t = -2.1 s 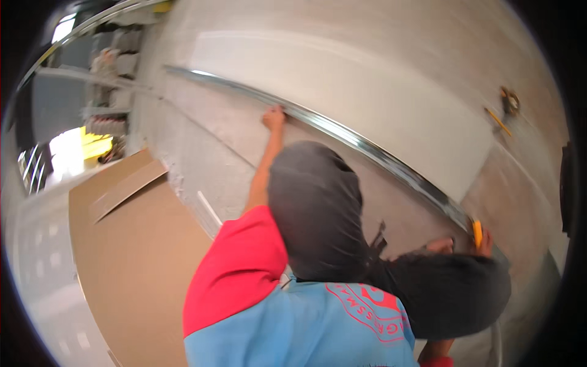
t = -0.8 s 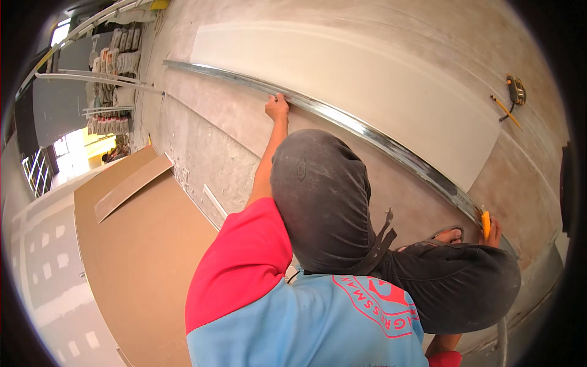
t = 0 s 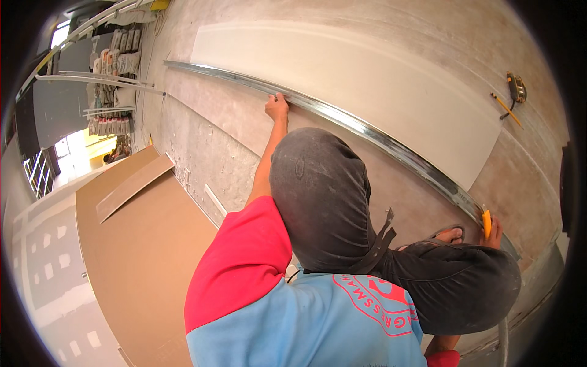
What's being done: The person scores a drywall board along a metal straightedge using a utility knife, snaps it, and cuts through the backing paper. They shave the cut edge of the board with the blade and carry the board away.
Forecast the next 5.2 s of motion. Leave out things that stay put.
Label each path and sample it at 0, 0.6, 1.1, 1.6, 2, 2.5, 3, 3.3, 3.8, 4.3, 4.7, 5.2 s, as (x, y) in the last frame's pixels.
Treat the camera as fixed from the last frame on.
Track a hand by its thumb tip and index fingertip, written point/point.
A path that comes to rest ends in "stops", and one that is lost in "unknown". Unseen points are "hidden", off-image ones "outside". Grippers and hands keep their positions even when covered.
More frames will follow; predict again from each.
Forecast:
long metal straightedge: (316, 106) (321, 106) (336, 120) (349, 118) stops
yellow utility knife: (487, 223) (487, 218) (480, 218) (524, 128) (488, 118) (485, 126) (488, 141) (479, 129) (478, 165) (476, 168) (479, 139) (460, 132)
left hand: (278, 92)/(276, 97) (278, 91)/(276, 95) (266, 89)/(263, 96) (294, 74)/(269, 64) (391, 156)/(359, 122) (418, 158)/(377, 129) (423, 158)/(378, 127) (423, 158)/(376, 128) unknown
right hand: (485, 231)/(494, 216) (484, 226)/(496, 215) (475, 227)/(488, 213) (520, 135)/(522, 137) (485, 127)/(485, 125) (482, 136)/(481, 125) (485, 150)/(484, 142) (475, 135)/(476, 128) (470, 166)/(476, 158) (470, 171)/(473, 155) (475, 143)/(475, 136) (462, 142)/(458, 134)

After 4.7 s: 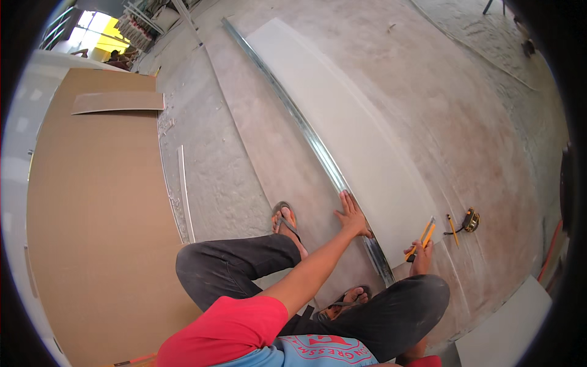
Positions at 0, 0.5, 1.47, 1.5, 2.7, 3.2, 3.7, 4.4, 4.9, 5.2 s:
yellow utility knife: (423, 240) (411, 228) (408, 221) (404, 217) (354, 183) (358, 188) (384, 240) (374, 189) (332, 148) (332, 146)
left hand: (372, 236)/(349, 195) (370, 237)/(348, 195) (371, 232)/(350, 191) (372, 233)/(349, 192) (373, 230)/(356, 191) (374, 223)/(355, 191) (372, 231)/(351, 193) stops
right hand: (419, 242)/(421, 237) (408, 236)/(409, 228) (410, 226)/(412, 221) (405, 223)/(407, 217) (350, 196)/(354, 177) (354, 202)/(355, 182) (388, 253)/(380, 230) (378, 208)/(377, 188) (343, 161)/(335, 144) (343, 160)/(334, 143)

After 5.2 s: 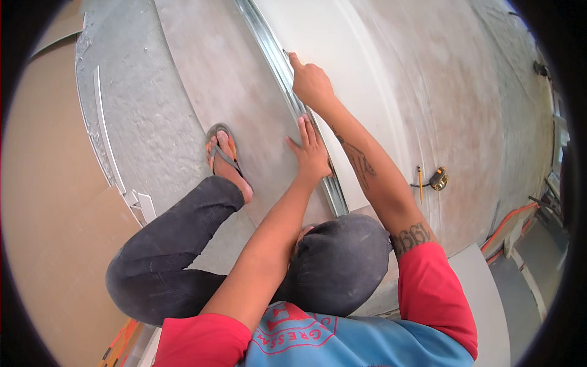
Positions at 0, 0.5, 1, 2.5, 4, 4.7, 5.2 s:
yellow utility knife: (291, 59) (336, 160) (370, 204) (337, 167) (264, 12) (354, 215) (417, 105)
right hand: (303, 79)/(294, 55) (343, 179)/(336, 153) (369, 224)/(372, 202) (345, 186)/(339, 162) (274, 24)/(270, 13) (354, 242)/(358, 220) (408, 119)/(418, 113)

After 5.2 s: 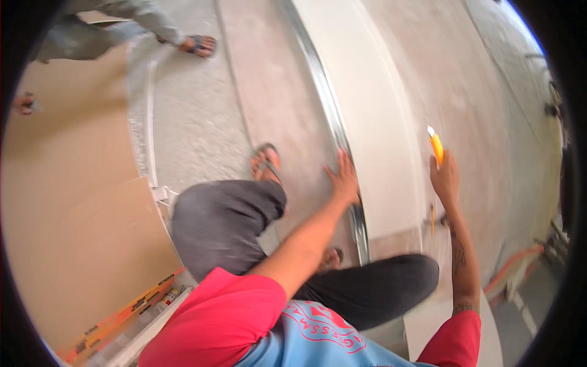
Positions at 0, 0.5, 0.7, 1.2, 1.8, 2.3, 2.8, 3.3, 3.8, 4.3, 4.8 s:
yellow utility knife: (437, 147) (351, 100) (354, 101) (348, 97) outside hidden outside hidden hidden hidden hidden
green utility knife: (30, 104) (30, 104) (30, 104) (30, 104) (30, 104) (211, 73) (199, 90) (287, 18) (355, 99) (347, 102) (347, 98)
left hand: (357, 201)/(347, 159) (355, 196)/(348, 158) (357, 198)/(350, 157) (336, 156)/(313, 131) (147, 74)/(186, 53) (164, 78)/(199, 70) (165, 78)/(169, 70) outside (291, 47)/(274, 23) (292, 44)/(278, 14) (302, 53)/(289, 17)
right hand: (428, 158)/(437, 154) (336, 121)/(355, 113) (338, 121)/(357, 113) (332, 119)/(351, 108) outside unknown

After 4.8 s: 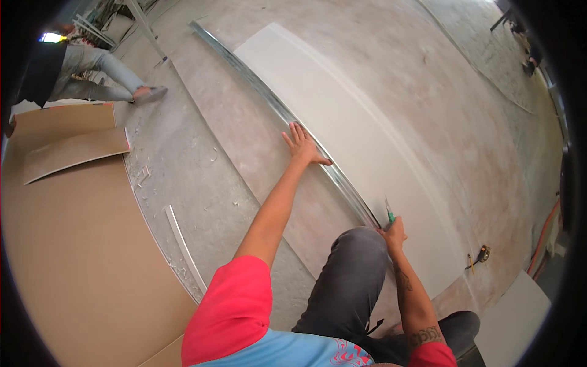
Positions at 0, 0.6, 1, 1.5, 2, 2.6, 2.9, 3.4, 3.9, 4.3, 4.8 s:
green utility knife: (391, 216) (389, 214) (380, 190) (285, 96) (281, 97) (329, 154) (370, 206) (299, 102) (259, 72) (273, 82) (355, 183)
left hand: (329, 166)/(299, 125) (329, 163)/(298, 125) (328, 168)/(296, 131) (335, 170)/(305, 137) (334, 167)/(306, 136) (330, 162)/(303, 131) (336, 166)/(305, 131) unknown
right hand: (375, 230)/(392, 223) (373, 228)/(391, 221) (367, 196)/(381, 191) (292, 104)/(293, 101) (287, 104)/(288, 103) (337, 160)/(338, 157) (376, 213)/(377, 210) (309, 111)/(311, 107) (264, 77)/(266, 76) (276, 86)/(278, 85) (359, 190)/(361, 189)

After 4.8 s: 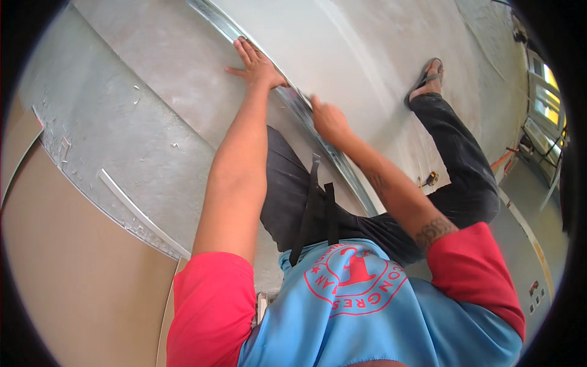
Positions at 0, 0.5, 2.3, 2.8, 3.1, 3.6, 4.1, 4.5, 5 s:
green utility knife: (310, 102) (272, 6) outside outside (222, 6) outside outside (225, 10) (329, 67)
left hand: (286, 81)/(247, 40) (286, 80)/(249, 45) (203, 5)/outside (204, 6)/outside (203, 6)/outside (206, 5)/outside (203, 7)/outside (203, 5)/outside (195, 4)/outside
right hand: (315, 110)/(317, 108) (255, 28)/(280, 18) outside outside (229, 13)/(233, 11) outside outside (234, 18)/(235, 15) (335, 76)/(343, 76)

